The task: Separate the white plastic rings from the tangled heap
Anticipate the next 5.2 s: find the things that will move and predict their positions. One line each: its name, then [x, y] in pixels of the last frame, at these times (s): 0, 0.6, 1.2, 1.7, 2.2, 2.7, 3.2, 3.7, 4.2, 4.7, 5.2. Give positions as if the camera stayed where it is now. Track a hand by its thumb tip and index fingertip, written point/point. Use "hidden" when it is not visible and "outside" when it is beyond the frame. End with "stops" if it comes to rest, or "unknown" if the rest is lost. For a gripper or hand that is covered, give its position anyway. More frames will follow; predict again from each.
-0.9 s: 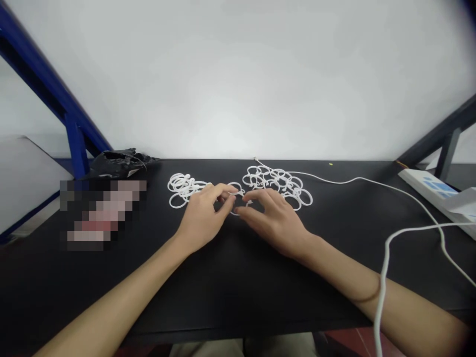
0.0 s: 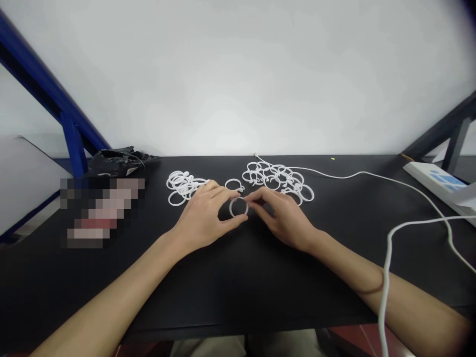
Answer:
white plastic ring: [233, 184] [229, 186] [222, 201] [222, 202] hidden hidden hidden hidden hidden hidden hidden
white plastic ring: hidden hidden hidden hidden [258, 180] [234, 191] [233, 199] [231, 198] [231, 196] hidden hidden
white plastic ring: hidden hidden hidden hidden hidden hidden hidden hidden hidden [257, 194] [235, 195]
left hand: [244, 215]/[240, 199] [194, 177]/[188, 162] [232, 205]/[234, 185] [237, 209]/[234, 199] [199, 176]/[186, 168] [224, 193]/[235, 180] [236, 209]/[232, 210] [238, 209]/[232, 208] [233, 203]/[226, 205] [205, 182]/[191, 192] [229, 206]/[237, 184]
right hand: [250, 206]/[246, 204] [239, 195]/[238, 186] [237, 200]/[228, 197] [237, 203]/[232, 203] [260, 186]/[261, 181] [244, 196]/[239, 198] [239, 200]/[233, 193] [241, 199]/[235, 196] [240, 197]/[236, 186] [257, 200]/[248, 194] [247, 205]/[232, 208]

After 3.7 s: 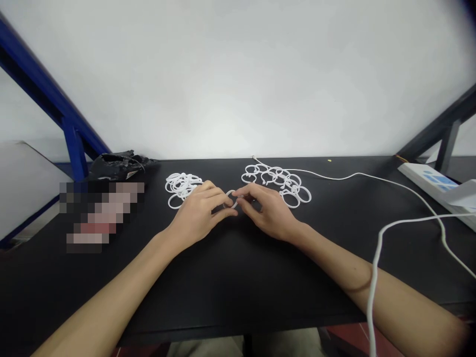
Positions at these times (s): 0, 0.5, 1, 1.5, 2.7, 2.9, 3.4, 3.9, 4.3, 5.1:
white plastic ring: hidden hidden [256, 196] [234, 197] [229, 208] [207, 188] hidden hidden hidden hidden
white plastic ring: hidden hidden hidden hidden hidden hidden [244, 190] [241, 190] [238, 193] [230, 198]
pile of white plastic rings: [182, 187] [182, 187] [182, 187] [182, 187] [182, 187] [182, 187] [182, 187] [190, 197] stops
left hand: [237, 210]/[231, 210] [233, 204]/[226, 207] [205, 184]/[191, 195] [229, 208]/[236, 186] [240, 221]/[235, 203] [216, 190]/[213, 179] [201, 184]/[193, 182] [196, 180]/[187, 186] [182, 176]/[179, 182] [233, 206]/[231, 191]
right hand: [240, 200]/[234, 198] [239, 199]/[235, 188] [255, 201]/[247, 196] [245, 206]/[231, 209] [239, 202]/[234, 203] [246, 191]/[247, 178] [256, 191]/[249, 191] [252, 192]/[247, 188] [249, 192]/[243, 191] [241, 197]/[235, 196]

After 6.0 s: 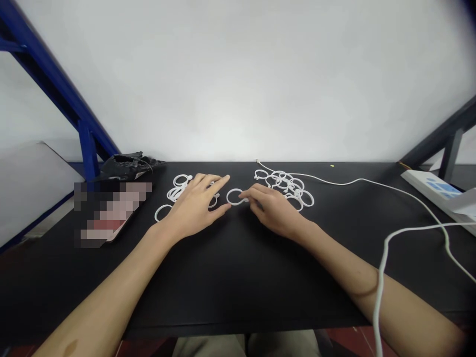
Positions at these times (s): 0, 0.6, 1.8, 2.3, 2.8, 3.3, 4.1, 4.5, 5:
white plastic ring: hidden hidden [271, 181] [240, 189] [237, 194] [227, 200] hidden hidden hidden
white plastic ring: hidden hidden hidden [265, 181] [265, 181] [265, 181] [250, 184] [240, 195] [222, 197]
left hand: [229, 203]/[230, 176] [221, 191]/[222, 176] [203, 184]/[202, 167] [204, 182]/[202, 170] [208, 183]/[209, 177] [229, 201]/[232, 193] [188, 188]/[194, 174] [211, 185]/[215, 174] [226, 200]/[229, 186]
right hand: [251, 199]/[239, 197] [249, 200]/[241, 193] [261, 186]/[270, 185] [252, 194]/[244, 189] [249, 195]/[245, 196] [240, 199]/[237, 188] [259, 189]/[255, 182] [250, 193]/[245, 193] [239, 196]/[237, 179]

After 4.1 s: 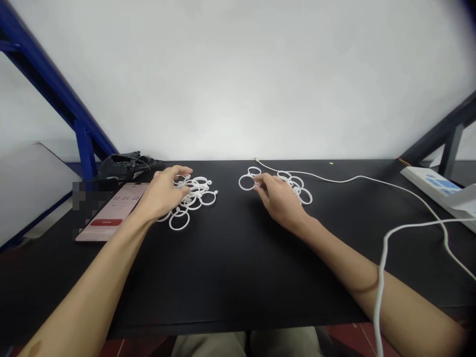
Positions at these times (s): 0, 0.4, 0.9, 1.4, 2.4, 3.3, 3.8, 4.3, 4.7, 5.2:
white plastic ring: [247, 182] [237, 193] [219, 195] hidden hidden hidden hidden hidden hidden hidden
white plastic ring: [254, 171] [254, 171] [254, 171] [246, 171] [230, 204] hidden hidden hidden hidden hidden
white plastic ring: hidden hidden hidden hidden hidden hidden hidden hidden [278, 212] [239, 200]
white plastic ring: hidden hidden hidden hidden hidden hidden [266, 183] [252, 194] stops
left hand: [186, 187]/[191, 173] [208, 184]/[212, 173] [223, 199]/[226, 185] [185, 181]/[187, 168] [237, 210]/[240, 199] [200, 183]/[206, 175] [220, 194]/[226, 190] [225, 198]/[230, 196] [228, 200]/[233, 198] [240, 208]/[240, 190]
right hand: [257, 187]/[252, 180] [248, 192]/[242, 192] [237, 195]/[234, 178] [252, 178]/[252, 177] [243, 200]/[239, 202] [281, 185]/[283, 180] [268, 190]/[261, 175] [263, 196]/[249, 177] [264, 187]/[253, 176] [245, 201]/[238, 191]

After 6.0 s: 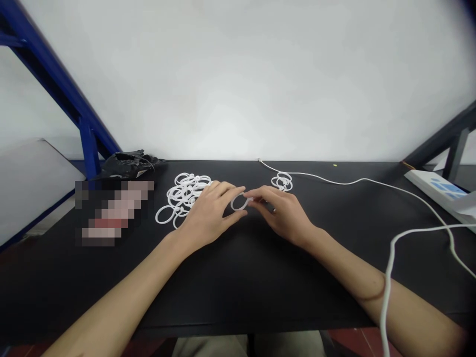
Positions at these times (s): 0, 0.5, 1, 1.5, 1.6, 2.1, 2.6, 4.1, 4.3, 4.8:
white plastic ring: [258, 196] [258, 196] [257, 197] [238, 205] [237, 206] [236, 204] [237, 204] hidden hidden hidden
white plastic ring: hidden hidden hidden hidden hidden hidden hidden [237, 206] [237, 206] [212, 182]
left hand: [243, 209]/[247, 191] [244, 213]/[243, 197] [201, 181]/[194, 165] [245, 215]/[246, 197] [244, 214]/[246, 199] [244, 214]/[242, 197] [243, 212]/[242, 197] [243, 215]/[245, 196] [244, 214]/[246, 199] [219, 188]/[216, 172]
right hand: [251, 203]/[243, 197] [251, 204]/[246, 206] [263, 203]/[264, 192] [251, 204]/[247, 202] [249, 205]/[246, 204] [249, 205]/[246, 204] [251, 204]/[248, 203] [250, 207]/[247, 204] [250, 207]/[247, 208] [271, 182]/[271, 191]

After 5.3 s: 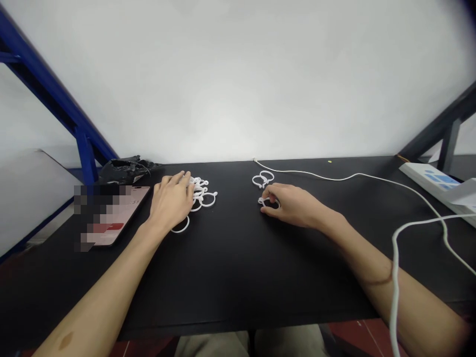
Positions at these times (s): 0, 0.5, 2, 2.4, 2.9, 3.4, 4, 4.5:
white plastic ring: [270, 203] [258, 188] [252, 193] [247, 198] [246, 199] [243, 200] stops
pile of white plastic rings: [191, 197] [191, 197] [190, 195] [192, 194] [196, 190] [198, 191] [198, 193] [202, 193]
left hand: [194, 184]/[191, 173] [209, 192]/[193, 175] [185, 219]/[177, 191] [197, 204]/[189, 180] [203, 204]/[202, 182] [202, 203]/[198, 180] [205, 201]/[202, 180] [216, 198]/[210, 176]
right hand: [265, 209]/[265, 202] [261, 195]/[254, 185] [261, 195]/[261, 194] [255, 196]/[254, 197] [256, 197]/[255, 200] [254, 201]/[253, 201] [252, 202]/[251, 204] [253, 203]/[251, 204]

